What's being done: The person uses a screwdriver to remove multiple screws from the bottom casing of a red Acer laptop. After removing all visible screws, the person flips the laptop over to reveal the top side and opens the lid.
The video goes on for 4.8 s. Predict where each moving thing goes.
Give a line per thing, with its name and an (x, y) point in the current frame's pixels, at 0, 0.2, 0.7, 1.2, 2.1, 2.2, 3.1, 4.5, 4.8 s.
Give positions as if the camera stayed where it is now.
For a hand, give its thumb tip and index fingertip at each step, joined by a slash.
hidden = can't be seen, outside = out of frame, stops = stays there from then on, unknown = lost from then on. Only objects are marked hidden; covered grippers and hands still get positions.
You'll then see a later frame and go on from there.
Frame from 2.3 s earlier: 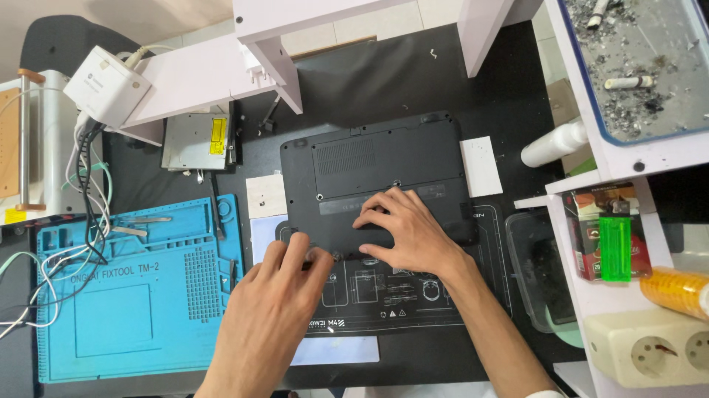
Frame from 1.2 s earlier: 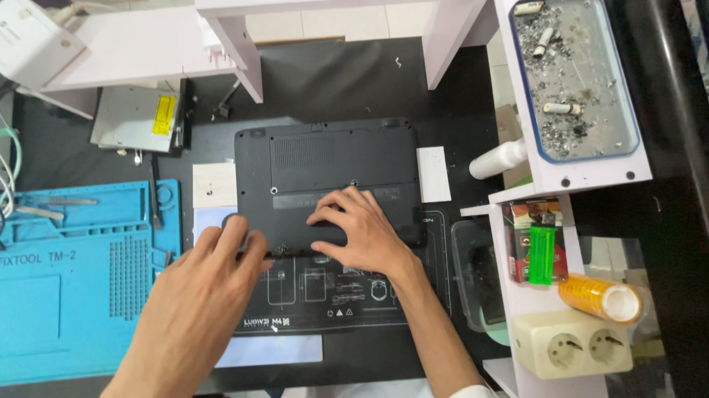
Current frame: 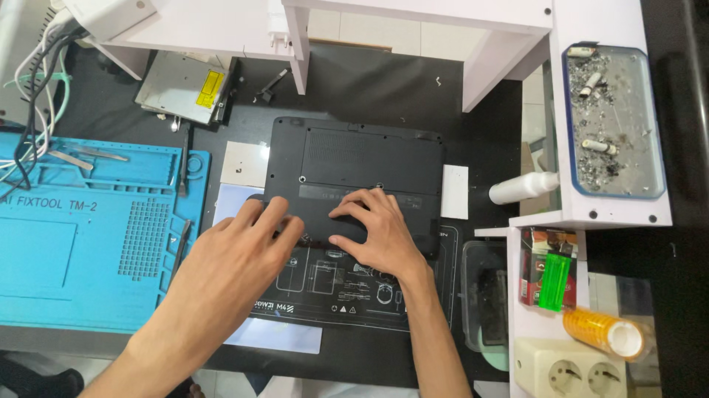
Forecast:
black-handled screwdriver: (302, 239) (303, 240) (310, 233) (315, 234) (313, 234) (316, 233) hidden (326, 243) (314, 241)
left hand: (251, 265)/(283, 229) (268, 258)/(283, 233) (298, 247)/(289, 232) (298, 253)/(296, 236) (297, 245)/(296, 227) (301, 242)/(293, 230) (298, 259)/(311, 241) (297, 250)/(304, 235) (303, 249)/(291, 244)

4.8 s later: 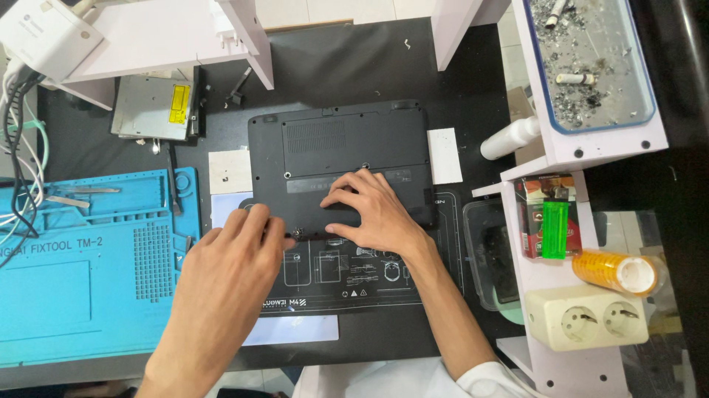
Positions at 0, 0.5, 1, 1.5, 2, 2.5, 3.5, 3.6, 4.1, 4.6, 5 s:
black-handled screwdriver: (291, 235) (276, 215) (237, 177) (257, 177) (280, 229) (273, 236) (307, 233) (301, 232) stops
left hand: (281, 246)/(268, 242) (236, 218)/(220, 227) (229, 205)/(252, 215) (243, 199)/(248, 176) (241, 242)/(239, 229) (237, 252)/(243, 233) (286, 254)/(289, 235) (295, 249)/(286, 236) (288, 249)/(280, 234) stops
right hand: (330, 235)/(326, 207) (362, 190)/(361, 179) (459, 135)/(429, 115) (449, 136)/(426, 117) (389, 168)/(393, 143) (354, 198)/(354, 172) stops

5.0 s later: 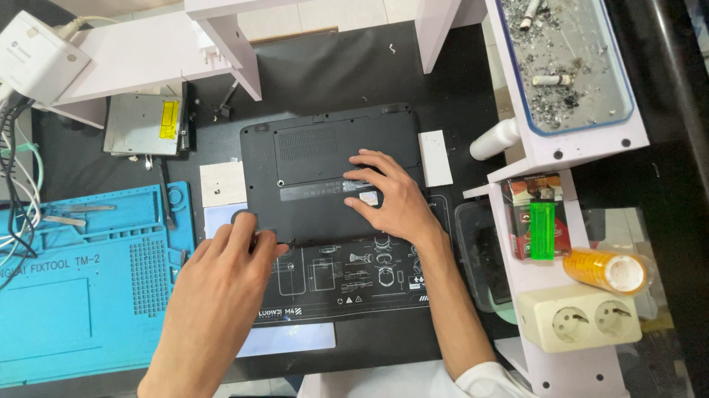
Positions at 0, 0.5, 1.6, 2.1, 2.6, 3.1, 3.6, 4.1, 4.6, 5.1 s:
black-handled screwdriver: (285, 244) (295, 246) (278, 247) (285, 246) (290, 244) (285, 243) (281, 244) (284, 243) (266, 255) (263, 277)
left hand: (279, 260)/(265, 244) (256, 275)/(273, 246) (270, 261)/(259, 246) (273, 267)/(268, 247) (251, 274)/(268, 243) (267, 260)/(261, 245) (256, 271)/(264, 246) (270, 261)/(264, 250) (249, 276)/(236, 271) (248, 296)/(230, 299)
right hand: (349, 205)/(348, 181) (348, 204)/(347, 179) (338, 220)/(341, 189) (315, 244)/(310, 211) stops

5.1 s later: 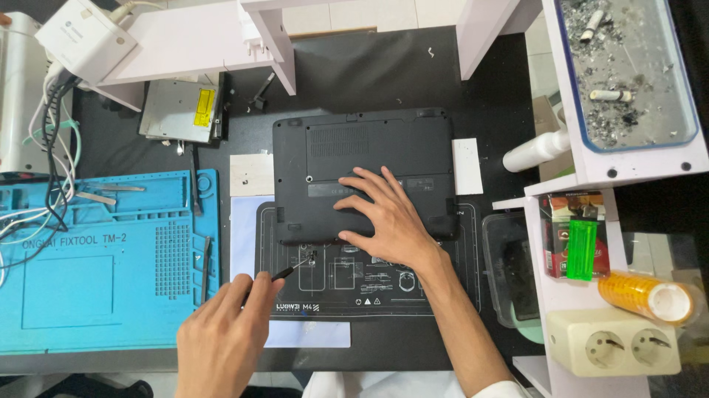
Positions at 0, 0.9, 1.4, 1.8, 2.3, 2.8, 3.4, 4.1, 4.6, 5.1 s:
black-handled screwdriver: (291, 270) (317, 293) (315, 290) (317, 288) (320, 290) (321, 296) (320, 295) (323, 297) (323, 296) (317, 294)
left hand: (276, 287)/(258, 289) (308, 327)/(298, 311) (307, 323)/(296, 308) (308, 322)/(297, 306) (314, 325)/(302, 305) (320, 326)/(309, 311) (316, 324)/(307, 311) (321, 324)/(311, 306) (319, 320)/(311, 306) (313, 319)/(304, 303)

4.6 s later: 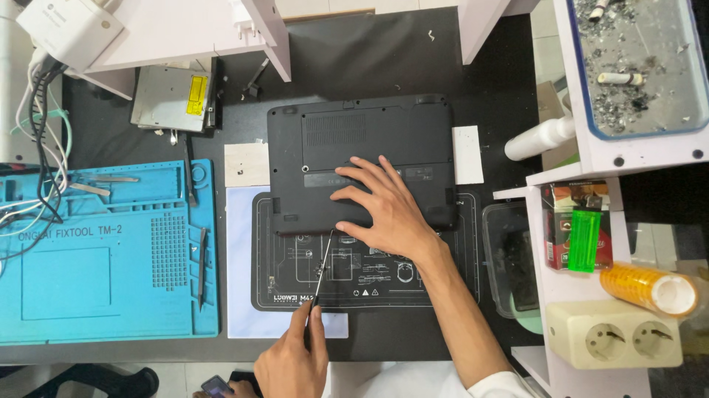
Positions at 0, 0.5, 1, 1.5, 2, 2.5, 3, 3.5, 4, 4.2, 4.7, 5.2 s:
black-handled screwdriver: (318, 289) (312, 286) (304, 250) (317, 238) hidden hidden hidden (311, 178) (344, 136) (353, 124) stops
left hand: (314, 313)/(306, 299) (307, 313)/(299, 296) (294, 269)/(274, 266) (294, 269)/(289, 249) (302, 258)/(299, 249) (301, 255)/(299, 245) (290, 252)/(307, 227) (285, 177)/(273, 177) (323, 143)/(315, 136) (330, 130)/(321, 123) stops
right hand: (339, 230)/(335, 203) (339, 229)/(335, 202) (338, 228)/(335, 200) (338, 230)/(335, 201) (339, 230)/(336, 201) (342, 229)/(336, 203) (341, 230)/(338, 205) (370, 183)/(366, 176) (407, 135)/(404, 121) (398, 128)/(399, 111) (395, 126)/(401, 110) (405, 125)/(410, 114)

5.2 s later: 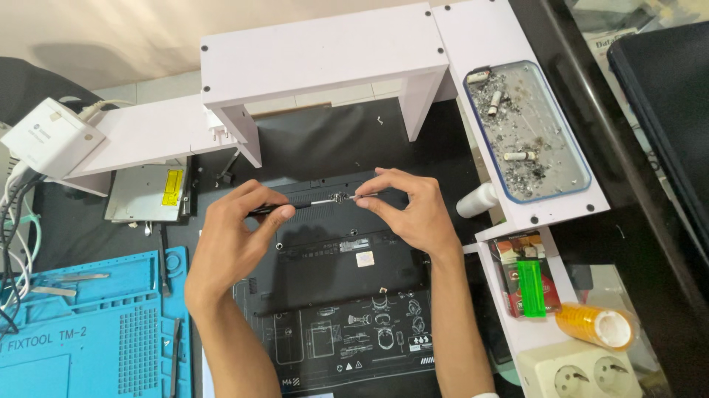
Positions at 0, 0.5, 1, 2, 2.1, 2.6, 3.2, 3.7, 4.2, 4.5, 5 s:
black-handled screwdriver: (314, 203) (279, 208) (286, 210) (271, 216) (270, 217) (275, 220) (278, 219) (254, 225) (199, 271) (192, 281) (199, 270)
left hand: (293, 211)/(284, 203) (256, 214)/(250, 208) (267, 216)/(259, 205) (251, 223)/(240, 214) (249, 224)/(238, 215) (252, 225)/(244, 215) (258, 223)/(249, 218) (230, 230)/(219, 229) (191, 300)/(187, 303) (191, 317)/(187, 322) (208, 295)/(196, 296)
right hand: (360, 201)/(363, 192) (359, 195)/(365, 189) (358, 199)/(363, 191) (346, 204)/(348, 193) (344, 205)/(346, 194) (332, 204)/(332, 197) (323, 210)/(318, 200) (329, 212)/(325, 191) (375, 194)/(379, 166) (385, 202)/(398, 163) (389, 206)/(405, 159)

